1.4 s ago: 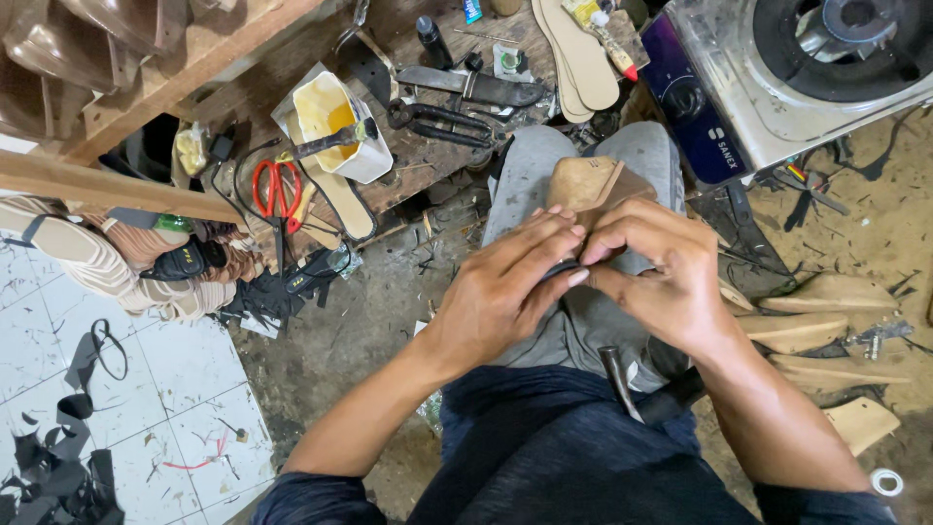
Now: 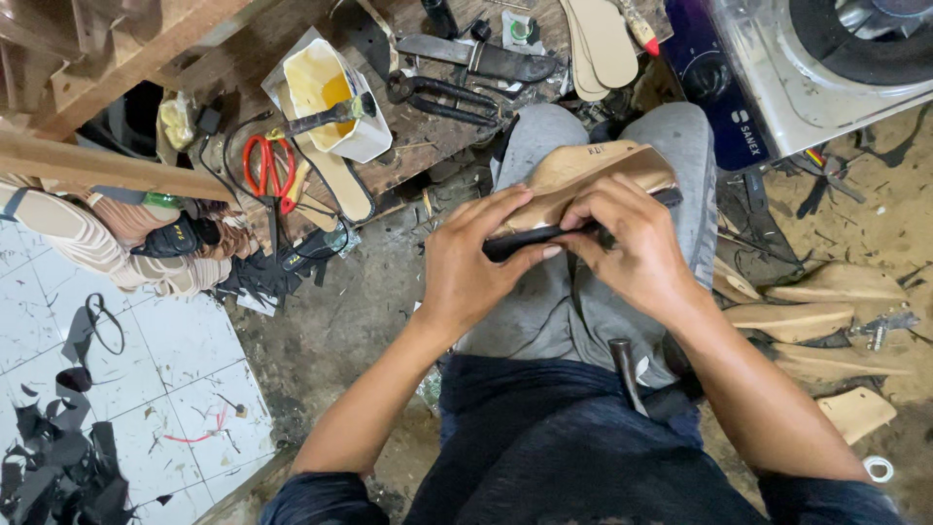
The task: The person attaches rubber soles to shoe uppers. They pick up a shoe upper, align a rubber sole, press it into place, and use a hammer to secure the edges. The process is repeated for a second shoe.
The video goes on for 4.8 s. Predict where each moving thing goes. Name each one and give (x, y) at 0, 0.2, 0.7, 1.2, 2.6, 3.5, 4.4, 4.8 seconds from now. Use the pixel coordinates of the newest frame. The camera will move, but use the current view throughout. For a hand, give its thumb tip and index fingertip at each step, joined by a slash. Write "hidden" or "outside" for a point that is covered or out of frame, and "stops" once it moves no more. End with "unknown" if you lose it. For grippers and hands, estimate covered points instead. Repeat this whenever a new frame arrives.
bronze shoe with black sole on wooden last: (571, 193) (565, 191) (568, 194) (578, 194) (579, 199) (577, 199) (570, 195) (558, 206)
left hand: (549, 250)/(528, 193) (542, 239)/(525, 191) (553, 242)/(554, 212) (611, 238)/(592, 211) (606, 228)/(594, 209) (564, 235)/(556, 223) (565, 230)/(554, 220) (545, 240)/(541, 205)
right hand: (567, 246)/(577, 224) (559, 242)/(568, 211) (627, 235)/(627, 164) (650, 227)/(660, 192) (631, 240)/(618, 169) (612, 235)/(611, 174) (584, 221)/(590, 175) (567, 229)/(571, 180)

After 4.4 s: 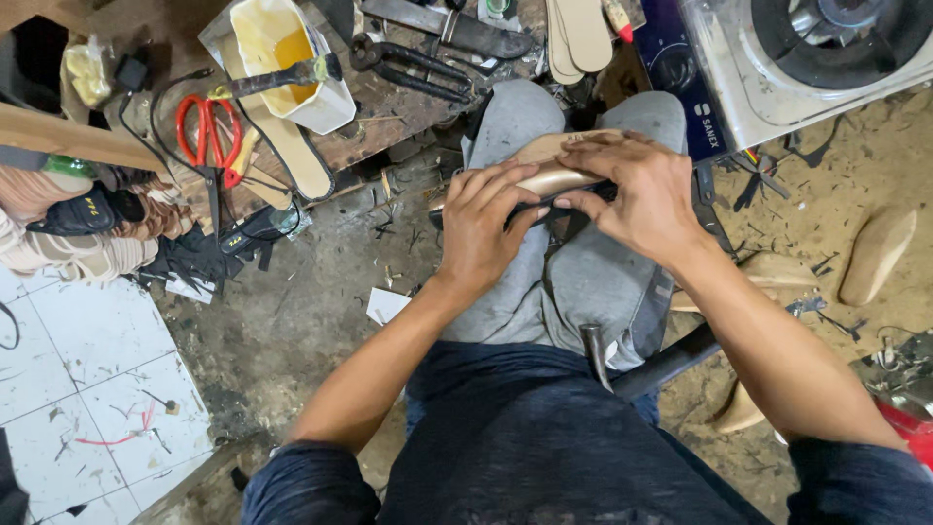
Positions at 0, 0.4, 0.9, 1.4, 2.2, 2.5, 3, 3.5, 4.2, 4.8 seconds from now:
bronze shoe with black sole on wooden last: (547, 176) (535, 187) (526, 189) (525, 197) (598, 174) (603, 154) (532, 193) (544, 277) (554, 283) (560, 284)
cobbler's hammer with black handle: (639, 373) (639, 373) (639, 373) (639, 373) (639, 373) (639, 373) (639, 373) (638, 382) (660, 282) (673, 244)
left hand: (540, 213)/(530, 202) (520, 222)/(519, 186) (516, 215)/(508, 169) (483, 208)/(486, 170) (531, 118)/(547, 125) (528, 87)/(548, 102) (461, 81)/(512, 101) (535, 148)/(576, 188) (568, 155)/(609, 194) (564, 165)/(599, 211)
right hand: (560, 204)/(567, 157) (544, 212)/(549, 160) (528, 215)/(526, 163) (545, 227)/(539, 157) (646, 212)/(668, 95) (642, 198)/(677, 81) (628, 329)/(626, 274) (650, 407)/(632, 367) (650, 257)/(634, 243) (636, 234)/(624, 224)

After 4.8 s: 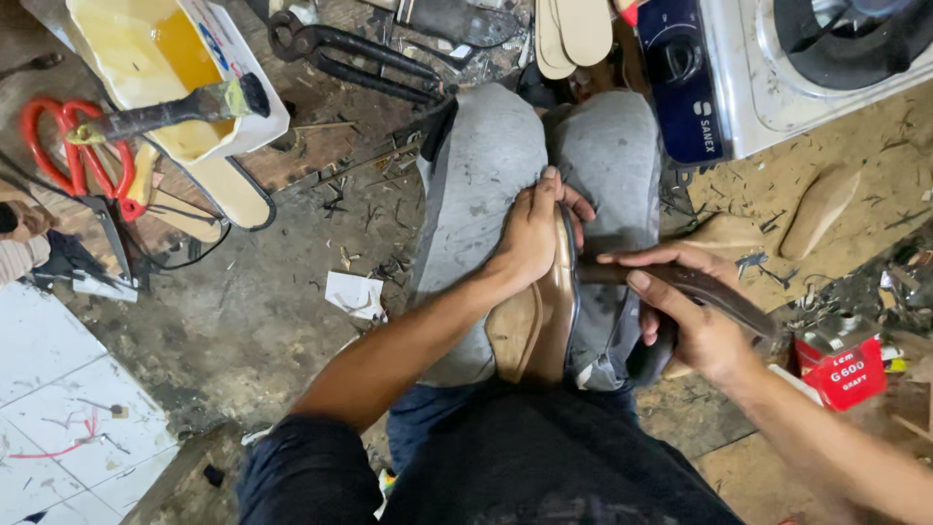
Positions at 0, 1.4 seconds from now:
cobbler's hammer with black handle: (671, 292) (661, 180)
right hand: (632, 275)/(618, 259) (602, 227)/(579, 212)

